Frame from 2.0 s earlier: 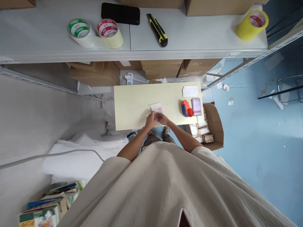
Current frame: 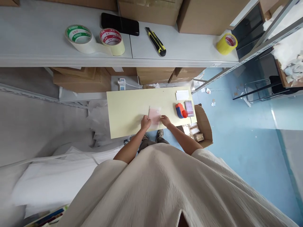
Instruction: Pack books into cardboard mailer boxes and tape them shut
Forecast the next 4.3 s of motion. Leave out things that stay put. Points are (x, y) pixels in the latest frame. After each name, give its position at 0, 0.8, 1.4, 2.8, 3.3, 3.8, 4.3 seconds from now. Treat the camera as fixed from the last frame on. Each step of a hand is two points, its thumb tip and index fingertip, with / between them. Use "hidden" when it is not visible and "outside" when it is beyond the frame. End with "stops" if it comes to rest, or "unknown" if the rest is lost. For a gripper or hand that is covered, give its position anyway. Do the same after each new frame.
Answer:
pink book in translucent wrap: (154, 117) (149, 114) (147, 114) (119, 105) (123, 106) stops
right hand: (159, 120)/(160, 116) (155, 118)/(154, 116) (152, 118)/(152, 116) (134, 110)/(133, 108) (152, 116)/(151, 114) (166, 125)/(166, 124) (153, 146)/(152, 145)

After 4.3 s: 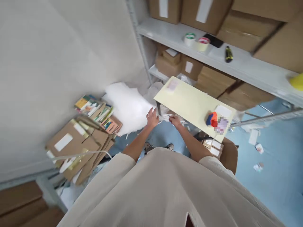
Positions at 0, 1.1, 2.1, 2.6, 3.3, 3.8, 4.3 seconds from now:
flattened cardboard box with tape strips: (71, 144) (44, 164) (36, 171) (28, 174) (49, 164) (47, 164) (41, 167)
left hand: (158, 116)/(156, 109) (92, 159)/(89, 153) (84, 163)/(83, 160) (88, 161)/(82, 157) (95, 161)/(92, 154) (95, 159)/(90, 153) (90, 159)/(87, 153)
right hand: (169, 118)/(169, 117) (101, 145)/(102, 144) (87, 151)/(88, 147) (81, 152)/(82, 148) (106, 142)/(107, 141) (102, 140)/(104, 136) (90, 136)/(93, 131)

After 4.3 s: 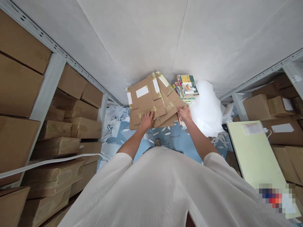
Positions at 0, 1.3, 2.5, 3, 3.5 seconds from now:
cardboard mailer box with white labels: (169, 101) (227, 69) (286, 163) outside (285, 163)
flattened cardboard box with tape strips: (145, 100) (148, 100) (178, 110) hidden hidden
left hand: (154, 118)/(153, 111) (164, 103)/(165, 98) (266, 136)/(263, 129) (299, 150)/(292, 144) (278, 152)/(284, 144)
right hand: (176, 106)/(177, 103) (247, 105)/(252, 99) outside outside outside

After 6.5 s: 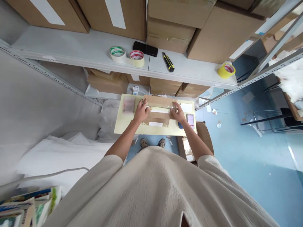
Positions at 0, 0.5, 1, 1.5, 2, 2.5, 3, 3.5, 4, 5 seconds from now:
orange and blue tape dispenser: (181, 125) (181, 125) (181, 125) (182, 120) (184, 120) (176, 103) (172, 105) (170, 104) (168, 103) (165, 104)
left hand: (150, 107)/(147, 98) (149, 110)/(147, 103) (160, 117)/(158, 107) (160, 115)/(158, 105) (159, 115)/(158, 106) (160, 115)/(160, 106) (154, 107)/(157, 102) (163, 101)/(160, 98) (145, 101)/(138, 98) (140, 107)/(137, 103)
right hand: (172, 109)/(173, 102) (170, 111)/(170, 105) (172, 111)/(174, 106) (180, 124)/(181, 124) (184, 123)/(184, 124) (175, 108)/(180, 107) (169, 112)/(176, 106) unknown

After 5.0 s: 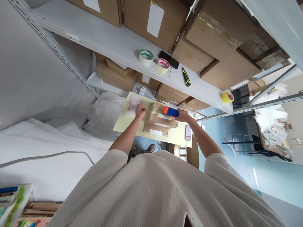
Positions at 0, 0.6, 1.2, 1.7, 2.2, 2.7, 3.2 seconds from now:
orange and blue tape dispenser: (171, 112) (171, 113) (172, 113) (180, 116) (197, 124) (189, 122) (183, 121)
left hand: (146, 109)/(144, 105) (148, 110)/(148, 108) (161, 119)/(159, 104) stops
right hand: (174, 119)/(176, 114) (174, 119)/(176, 114) (174, 119)/(176, 114) (181, 121)/(182, 117) (198, 130)/(199, 126) (192, 127)/(190, 123) (184, 126)/(182, 120)

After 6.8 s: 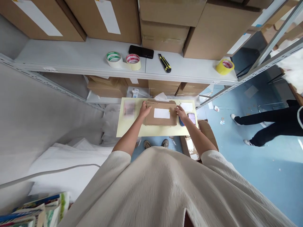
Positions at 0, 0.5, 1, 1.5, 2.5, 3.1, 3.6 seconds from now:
cardboard mailer box with white labels: (161, 113) (159, 104) (160, 109) (160, 108) (160, 110) (161, 109) (161, 103)
white paper sheet: (161, 97) (162, 91) (163, 104) (161, 108) (160, 109) (162, 109) (163, 108)
right hand: (173, 108)/(175, 105) (179, 104)/(175, 103) (176, 108)/(175, 110) (175, 111)/(174, 108) (165, 107)/(166, 107) (165, 108)/(163, 101) (163, 110)/(165, 95)

